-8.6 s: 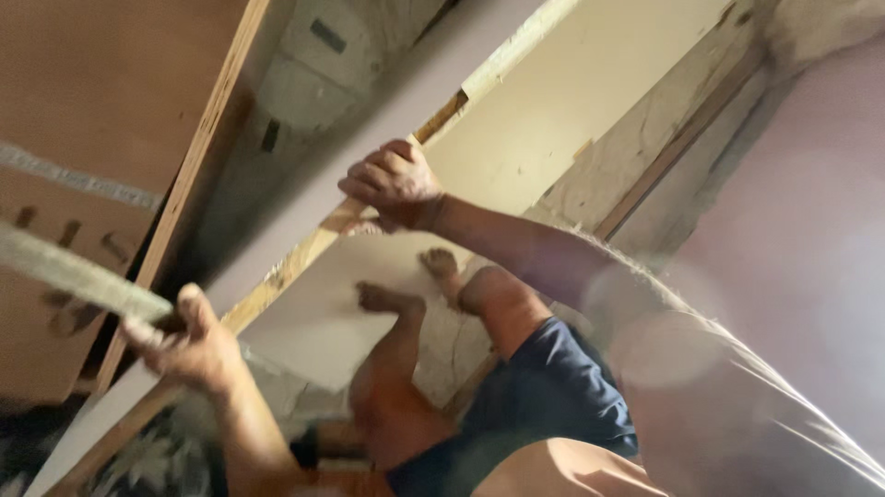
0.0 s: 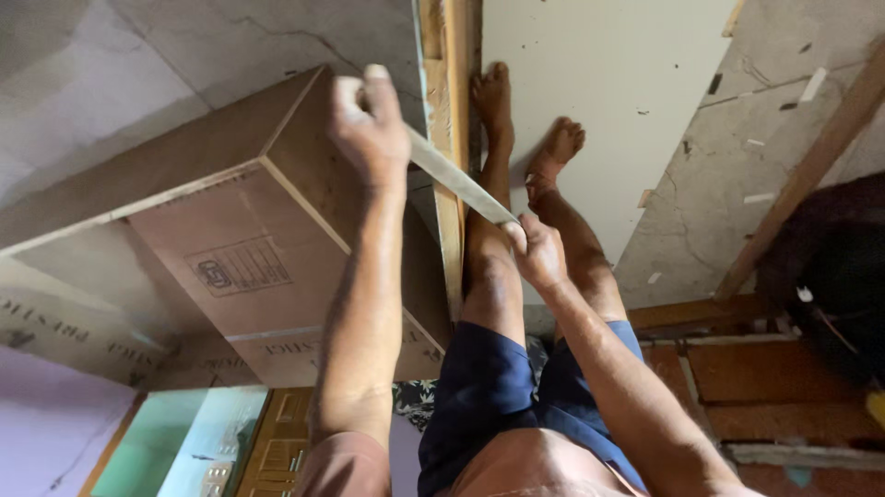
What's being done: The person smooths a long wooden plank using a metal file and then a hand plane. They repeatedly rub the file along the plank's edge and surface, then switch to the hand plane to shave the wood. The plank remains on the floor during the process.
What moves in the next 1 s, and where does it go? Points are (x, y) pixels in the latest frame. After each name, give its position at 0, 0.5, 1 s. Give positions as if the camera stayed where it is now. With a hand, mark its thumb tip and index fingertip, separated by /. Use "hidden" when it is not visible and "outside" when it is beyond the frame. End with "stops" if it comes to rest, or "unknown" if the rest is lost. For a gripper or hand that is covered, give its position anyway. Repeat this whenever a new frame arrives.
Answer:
long flat metal file: (456, 179) (422, 86) hidden
left hand: (361, 49)/(361, 78) outside/(333, 14) outside
right hand: (499, 208)/(513, 219) (492, 156)/(503, 166) outside

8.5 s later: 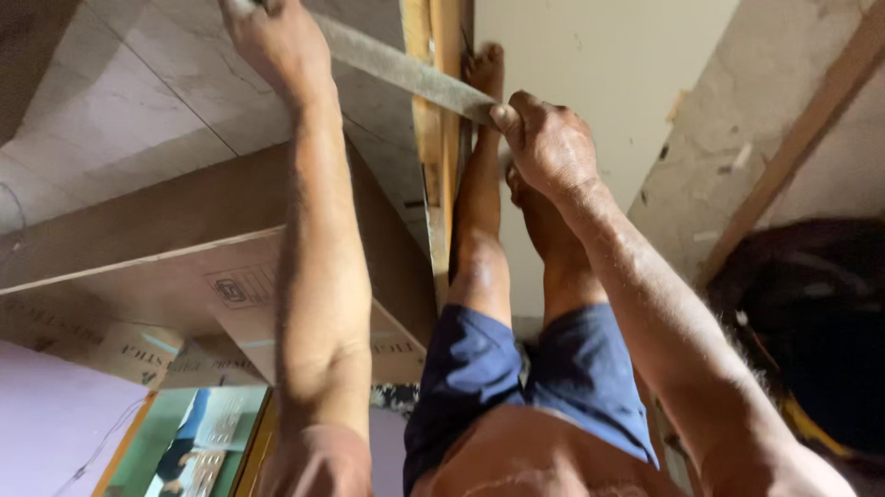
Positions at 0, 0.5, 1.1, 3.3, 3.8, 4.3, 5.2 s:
long flat metal file: (405, 73) (394, 54) (375, 100) outside (468, 17) (484, 15) (405, 27)
long laminated wooden plank: (437, 138) (437, 138) (437, 138) (437, 138) (433, 127) (440, 86) (487, 41)
left hand: outside/(284, 26) outside (245, 19)/(255, 36) outside (415, 104)/(415, 96) (435, 149)/(432, 141) (494, 105)/(494, 111)
right hand: (506, 121)/(518, 132) (492, 113)/(501, 113) (473, 147)/(491, 155) outside/(507, 11) (497, 44)/(499, 80) (522, 107)/(520, 111) outside

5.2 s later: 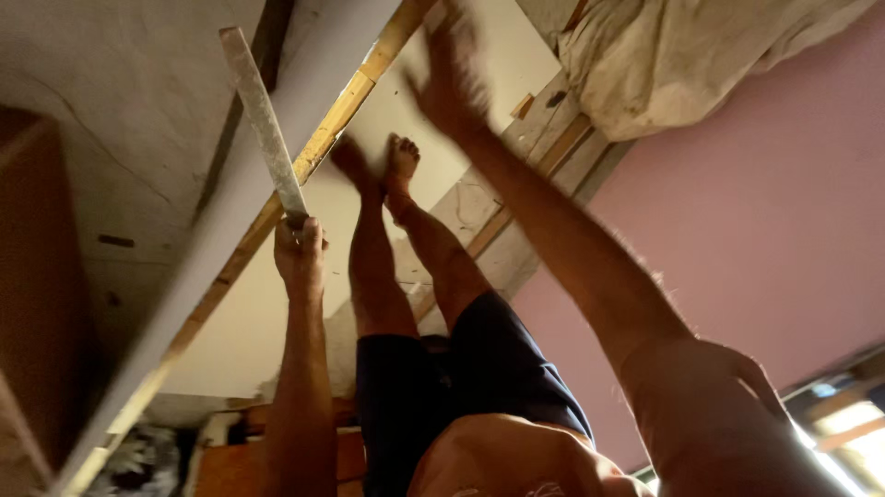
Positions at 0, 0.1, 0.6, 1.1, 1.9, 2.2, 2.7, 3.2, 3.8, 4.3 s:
long flat metal file: (264, 127) (268, 129) (303, 132) (328, 141) outside outside outside outside outside outside
long laminated wooden plank: (307, 155) (307, 155) (307, 155) outside outside outside stops
left hand: (314, 219)/(310, 221) (313, 215)/(311, 221) (347, 180)/(353, 196) (365, 158)/(370, 158) (518, 6)/(514, 8) outside outside outside outside outside
right hand: (382, 86)/(410, 28) (412, 37)/outside outside outside outside outside outside outside outside outside

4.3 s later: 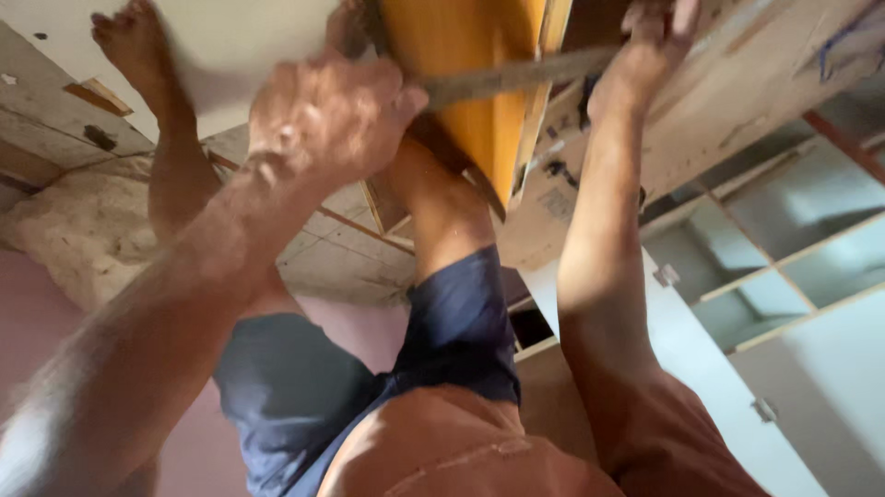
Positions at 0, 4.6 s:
long flat metal file: (519, 76) outside
left hand: (415, 99)/(380, 102) outside

